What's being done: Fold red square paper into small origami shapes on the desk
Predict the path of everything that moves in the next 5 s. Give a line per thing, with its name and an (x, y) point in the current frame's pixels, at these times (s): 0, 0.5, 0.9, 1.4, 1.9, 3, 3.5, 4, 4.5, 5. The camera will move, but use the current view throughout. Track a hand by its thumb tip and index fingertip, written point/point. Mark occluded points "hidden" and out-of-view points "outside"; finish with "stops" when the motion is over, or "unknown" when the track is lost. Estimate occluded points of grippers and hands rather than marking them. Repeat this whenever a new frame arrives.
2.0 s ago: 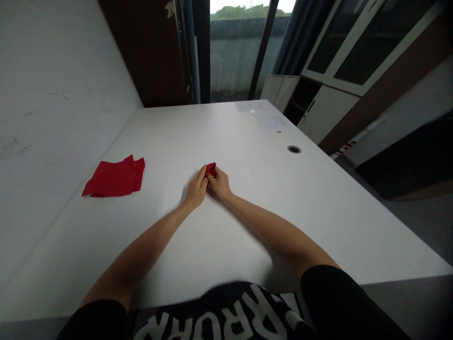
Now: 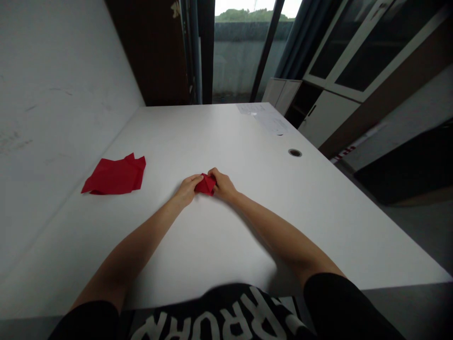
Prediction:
small folded red paper: (206, 184) (200, 184) (198, 183) (198, 184) (200, 186) (201, 189) (203, 193) stops
left hand: (205, 176)/(205, 177) (198, 173)/(198, 175) (197, 171)/(196, 176) (198, 171)/(196, 179) (196, 171)/(196, 181) (195, 186)/(198, 182) (201, 198)/(202, 194) (197, 192)/(197, 195) (196, 192)/(199, 189) (198, 194)/(199, 189)
right hand: (212, 184)/(207, 177) (210, 185)/(204, 185) (207, 186)/(204, 186) (206, 188)/(202, 185) (204, 191)/(198, 188) (206, 192)/(202, 192) (210, 194)/(205, 193) (209, 191)/(210, 194) (209, 190)/(207, 188) (209, 191)/(207, 189)

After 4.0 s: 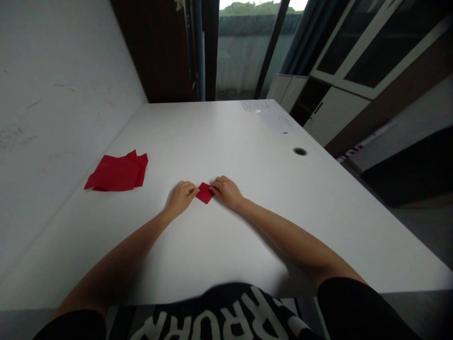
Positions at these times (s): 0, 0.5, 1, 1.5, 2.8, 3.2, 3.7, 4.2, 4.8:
small folded red paper: (205, 193) (205, 193) (205, 194) (206, 193) (213, 181) stops
left hand: (199, 190)/(199, 193) (198, 190)/(201, 187) (200, 192)/(201, 187) (201, 186)/(203, 182) (206, 176)/(209, 178) (207, 176)/(209, 175) (207, 176)/(208, 180) (212, 181)/(211, 185) (210, 179)/(208, 187)
right hand: (211, 189)/(212, 192) (211, 188)/(209, 186) (211, 189)/(209, 187) (212, 185)/(208, 184) (218, 177)/(215, 179) (217, 178)/(214, 180) (219, 175)/(217, 177) (219, 174)/(218, 177) (214, 181)/(216, 183)

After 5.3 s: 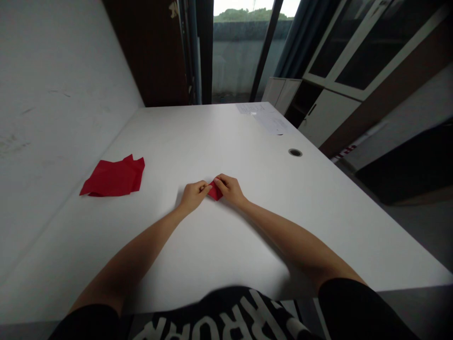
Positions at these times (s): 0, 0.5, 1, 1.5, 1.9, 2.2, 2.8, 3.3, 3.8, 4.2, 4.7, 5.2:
small folded red paper: (215, 190) (214, 182) (214, 179) (209, 183) (209, 184) (208, 185) (208, 184) (207, 185) (207, 187) stops
left hand: (211, 187)/(209, 193) (208, 183)/(206, 188) (207, 184)/(204, 188) (205, 186)/(207, 183) (205, 187)/(208, 183) (203, 189)/(209, 186) (203, 189)/(203, 190) (203, 187)/(206, 187) (203, 187)/(206, 184) (202, 186)/(206, 184) (205, 190)/(205, 188) (203, 188)/(204, 188)
right hand: (215, 180)/(214, 185) (218, 176)/(217, 179) (213, 183)/(214, 181) (214, 186)/(215, 187) (217, 185)/(216, 186) (216, 189)/(215, 189) (217, 188)/(218, 189) (213, 188)/(210, 188) stops

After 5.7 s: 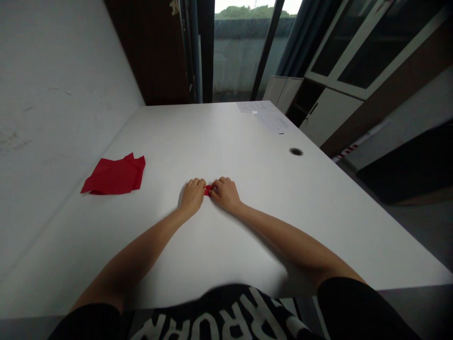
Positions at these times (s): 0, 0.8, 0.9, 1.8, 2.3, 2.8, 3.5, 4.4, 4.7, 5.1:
small folded red paper: (208, 190) (210, 182) (210, 181) (209, 183) (210, 185) (208, 185) (210, 190) (210, 190) (210, 188) (209, 184)
right hand: (211, 191)/(213, 189) (215, 186)/(213, 185) (214, 185)/(213, 185) (213, 183)/(208, 178) (213, 183)/(207, 179) (213, 183)/(208, 181) (215, 181)/(213, 184) (214, 181)/(214, 183) (214, 180)/(214, 181) (215, 179)/(213, 175)

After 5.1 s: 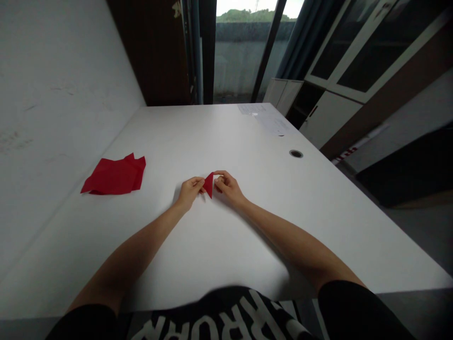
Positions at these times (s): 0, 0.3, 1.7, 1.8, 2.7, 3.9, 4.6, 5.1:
right hand: (215, 180)/(213, 176) (213, 184)/(209, 182) (216, 180)/(213, 177) (217, 181)/(213, 178) (209, 188)/(212, 191) (211, 185)/(214, 189) (212, 185)/(210, 185) (212, 186)/(210, 188)

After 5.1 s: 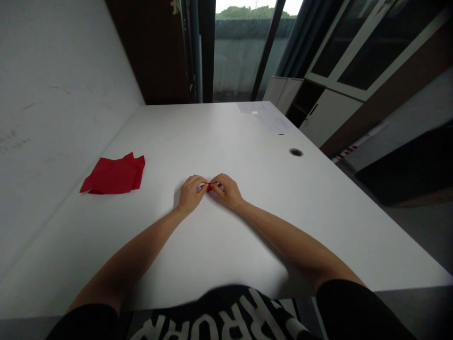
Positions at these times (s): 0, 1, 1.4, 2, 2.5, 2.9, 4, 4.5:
left hand: (207, 185)/(210, 185) (192, 175)/(191, 176) (190, 175)/(189, 175) (192, 174)/(191, 176) (203, 181)/(205, 178) (205, 185)/(205, 187) (209, 190)/(208, 194) (206, 189)/(206, 190)
right hand: (212, 185)/(210, 187) (219, 180)/(219, 182) (217, 183)/(216, 180) (211, 186)/(212, 189) (214, 186)/(215, 188) (215, 184)/(216, 188) (210, 191)/(213, 194) (211, 190)/(213, 191)

